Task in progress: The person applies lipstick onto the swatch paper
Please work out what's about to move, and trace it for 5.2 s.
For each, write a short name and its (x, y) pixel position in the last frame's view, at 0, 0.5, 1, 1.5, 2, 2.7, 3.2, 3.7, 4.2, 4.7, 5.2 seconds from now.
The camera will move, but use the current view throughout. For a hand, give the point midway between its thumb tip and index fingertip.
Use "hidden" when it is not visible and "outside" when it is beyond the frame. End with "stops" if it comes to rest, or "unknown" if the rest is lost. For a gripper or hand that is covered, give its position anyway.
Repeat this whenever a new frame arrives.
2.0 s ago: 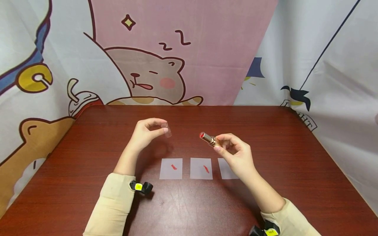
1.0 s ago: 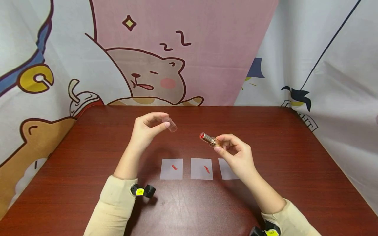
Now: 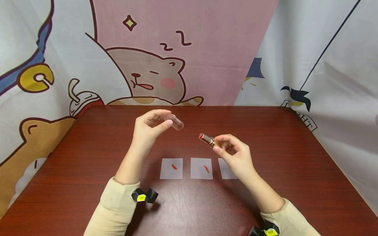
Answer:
clear lipstick cap: (176, 122) (180, 125) (186, 127) (191, 130) (194, 132) (195, 133) (198, 134) (200, 135) (201, 136) stops
left hand: (175, 118) (180, 120) (185, 123) (190, 126) (192, 128) (195, 130) (198, 131) (200, 133) (202, 135) (203, 135) (204, 137)

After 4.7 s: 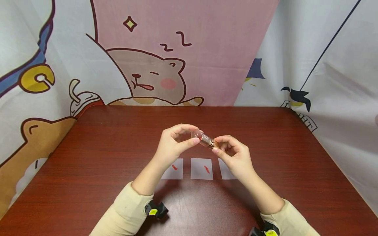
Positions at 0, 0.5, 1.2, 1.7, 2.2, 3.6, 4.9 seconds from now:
red lipstick in gold tube: (210, 142) (210, 142) (210, 143) (210, 143) (209, 143) (212, 139) (236, 142)
clear lipstick cap: (201, 137) (203, 137) (203, 138) (203, 139) (202, 139) (210, 133) (237, 135)
left hand: (203, 135) (204, 137) (205, 137) (205, 139) (205, 138) (216, 129) (243, 133)
right hand: (218, 146) (219, 147) (219, 147) (218, 147) (216, 147) (219, 144) (241, 144)

